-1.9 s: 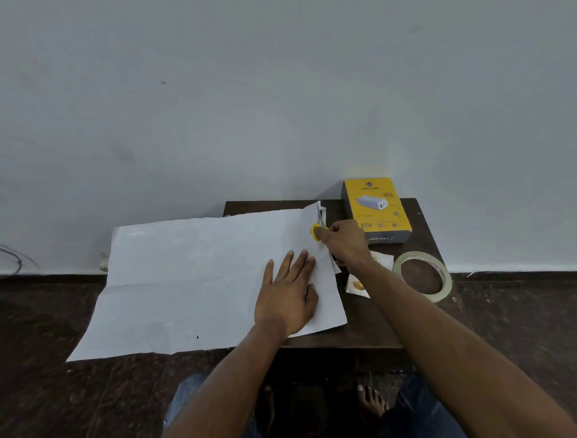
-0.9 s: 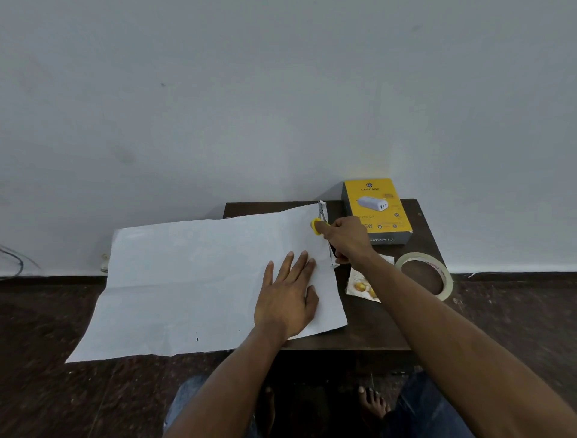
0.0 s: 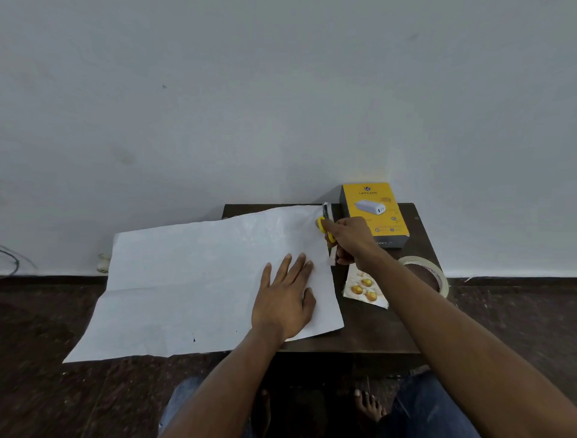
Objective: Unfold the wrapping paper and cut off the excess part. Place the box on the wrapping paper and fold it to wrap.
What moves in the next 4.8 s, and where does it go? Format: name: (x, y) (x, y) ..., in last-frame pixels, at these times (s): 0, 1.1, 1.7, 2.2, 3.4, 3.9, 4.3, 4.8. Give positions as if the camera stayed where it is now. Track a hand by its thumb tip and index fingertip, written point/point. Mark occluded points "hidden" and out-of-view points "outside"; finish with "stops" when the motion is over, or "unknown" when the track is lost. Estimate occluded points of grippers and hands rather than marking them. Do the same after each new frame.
patterned wrapping paper sheet with white back: (207, 284) (203, 285) (203, 285) (204, 285) (234, 297) stops
yellow-handled scissors: (325, 224) (382, 286) (373, 298) (385, 299) stops
thin wrapping paper strip: (333, 255) (333, 255) (333, 255) (333, 248) (296, 274) (313, 288) (316, 275) (316, 286)
left hand: (312, 286)/(309, 258) (310, 285)/(308, 256) (310, 285)/(308, 256) (311, 284)/(310, 257) (282, 252)/(295, 234) (296, 281)/(312, 271) (309, 264)/(318, 260) (308, 271)/(311, 275)
right hand: (319, 219)/(328, 238) (378, 286)/(395, 293) (373, 301)/(390, 308) (344, 253)/(343, 257) (317, 282)/(320, 287) (326, 272)/(328, 273) (325, 267)/(326, 268) (320, 275)/(318, 268)

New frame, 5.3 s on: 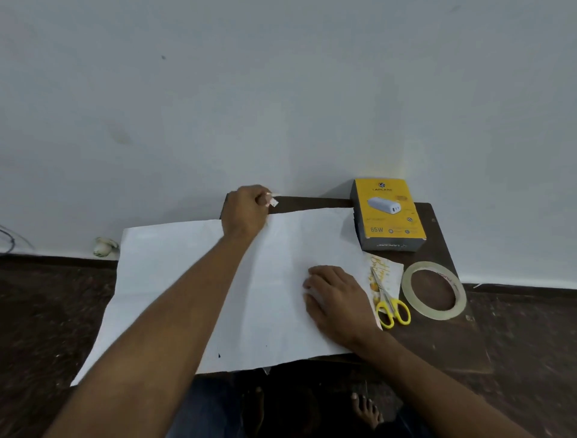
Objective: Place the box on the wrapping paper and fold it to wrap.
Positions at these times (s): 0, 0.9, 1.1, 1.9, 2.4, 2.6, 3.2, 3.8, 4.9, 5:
patterned wrapping paper sheet with white back: (245, 291) (240, 291) (243, 292) (229, 302) (230, 302) (228, 302) (230, 300) (231, 305) stops
yellow-handled scissors: (389, 304) (389, 304) (389, 304) (384, 305) (385, 303) (414, 285) (429, 240) stops
thin wrapping paper strip: (272, 200) (255, 211) (256, 196) (246, 209) stops
white card with gold balloons: (384, 280) (384, 280) (384, 280) (384, 280) (384, 280) (384, 280) (384, 280) (391, 308) (445, 288) (443, 294)
left hand: (262, 195)/(270, 196) (251, 207)/(258, 205) (251, 197)/(258, 191) (328, 297)/(316, 258) stops
right hand: (309, 296)/(308, 291) (309, 295)/(309, 289) (309, 297)/(307, 288) (394, 320)/(390, 301) (398, 311)/(402, 316) (430, 301)/(436, 306) (443, 249)/(441, 254) (395, 354)/(400, 314) (467, 305)/(456, 289) (468, 320)/(453, 301)

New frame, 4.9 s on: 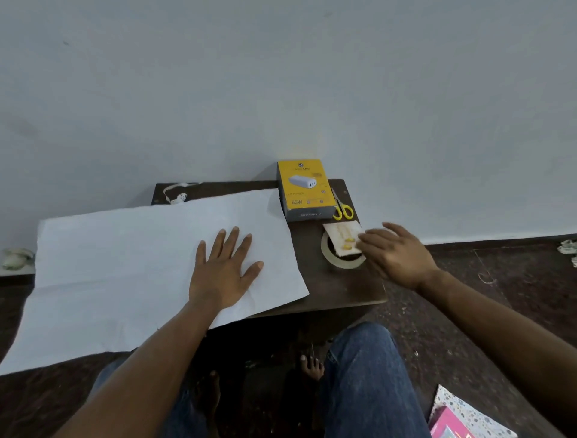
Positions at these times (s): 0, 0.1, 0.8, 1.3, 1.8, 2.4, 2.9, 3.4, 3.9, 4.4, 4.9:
patterned wrapping paper sheet with white back: (160, 275) (161, 275) (166, 268) (188, 266) (196, 262) (196, 262) (196, 262) (196, 262) (196, 262) (196, 262) (206, 260)
yellow and grey charger box: (306, 190) (306, 190) (302, 185) (314, 173) (252, 216) (211, 250) stops
left hand: (259, 260)/(248, 231) (258, 262)/(247, 231) (258, 261)/(248, 232) (278, 256)/(265, 230) (230, 211)/(246, 212) (193, 232)/(197, 250) (193, 234)/(196, 256) (192, 237)/(196, 256) (168, 243)/(166, 264) (186, 251)/(189, 261) (109, 265)/(87, 276)
right hand: (368, 253)/(360, 242) (370, 264)/(360, 252) (279, 203)/(306, 185) (316, 182)/(330, 169) (288, 227)/(260, 232) (234, 240)/(231, 252) (233, 242)/(233, 249) (232, 244)/(234, 252) (233, 244)/(240, 248) (229, 244)/(241, 243) (225, 252)/(228, 241)

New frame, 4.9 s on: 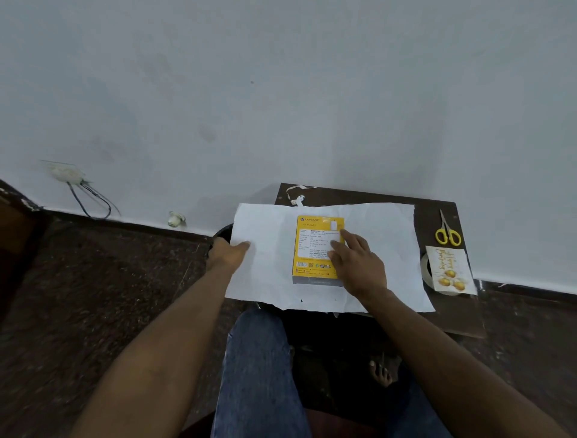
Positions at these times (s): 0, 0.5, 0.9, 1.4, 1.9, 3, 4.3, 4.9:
patterned wrapping paper sheet with white back: (325, 258) (345, 260) (357, 256) (355, 257) (353, 256) (353, 257) (353, 257) (326, 253)
yellow and grey charger box: (318, 249) (318, 248) (341, 227) (346, 263) hidden hidden hidden hidden
left hand: (248, 242)/(231, 247) (287, 220)/(281, 225) (331, 231)/(333, 241) (324, 253)/(326, 236) (330, 260)/(326, 232) (335, 265)/(332, 233) (339, 272)/(334, 234) (321, 264)/(328, 235)
right hand: (332, 252)/(334, 243) (332, 254)/(334, 240) (332, 255)/(332, 239) (346, 251)/(335, 238) (339, 257)/(342, 241) (343, 253)/(352, 239) (396, 218)/(398, 206) (336, 208)/(338, 202)

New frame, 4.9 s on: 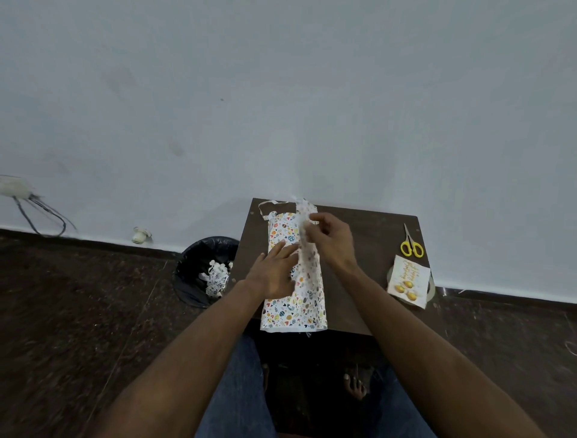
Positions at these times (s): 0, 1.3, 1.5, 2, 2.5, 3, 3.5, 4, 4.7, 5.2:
patterned wrapping paper sheet with white back: (298, 271) (295, 268) (294, 267) (289, 269) (295, 275) (302, 274) (305, 275) (305, 275) (305, 276) (307, 282)
left hand: (294, 280)/(300, 250) (292, 279)/(297, 230) (285, 278)/(283, 229) (278, 253)/(272, 258) (277, 275)/(277, 283) (289, 280)/(285, 286) (260, 256)/(257, 258) (259, 288)/(256, 288) (288, 293)/(292, 270) (291, 315)/(302, 288)
right hand: (307, 224)/(309, 218) (316, 252)/(308, 241) (314, 252)/(308, 241) (291, 259)/(302, 244) (285, 292)/(299, 248) (297, 303)/(296, 249) (296, 297)/(294, 250) (320, 296)/(290, 258) (308, 295)/(293, 264) (308, 255)/(320, 270)

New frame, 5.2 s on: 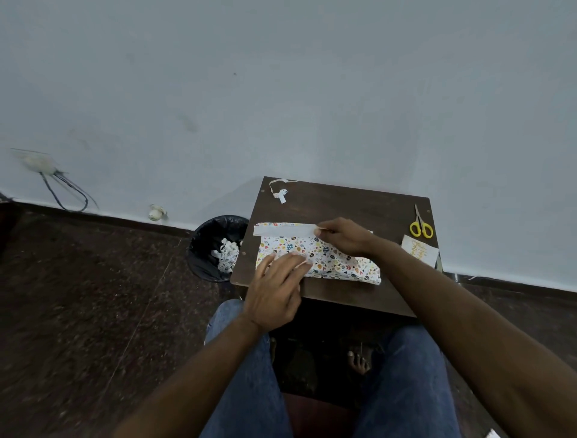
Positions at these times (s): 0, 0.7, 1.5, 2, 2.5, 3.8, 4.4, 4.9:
left hand: (297, 285)/(308, 260) (314, 285)/(316, 249) (303, 268)/(302, 244) (299, 272)/(303, 249) (304, 267)/(303, 233) (295, 273)/(290, 214) (272, 227)/(260, 225) (269, 231)/(257, 220)
right hand: (316, 230)/(327, 244) (313, 250)/(304, 242) (315, 268)/(306, 244) (318, 265)/(308, 247) (318, 267)/(309, 247) (332, 276)/(332, 220) stops

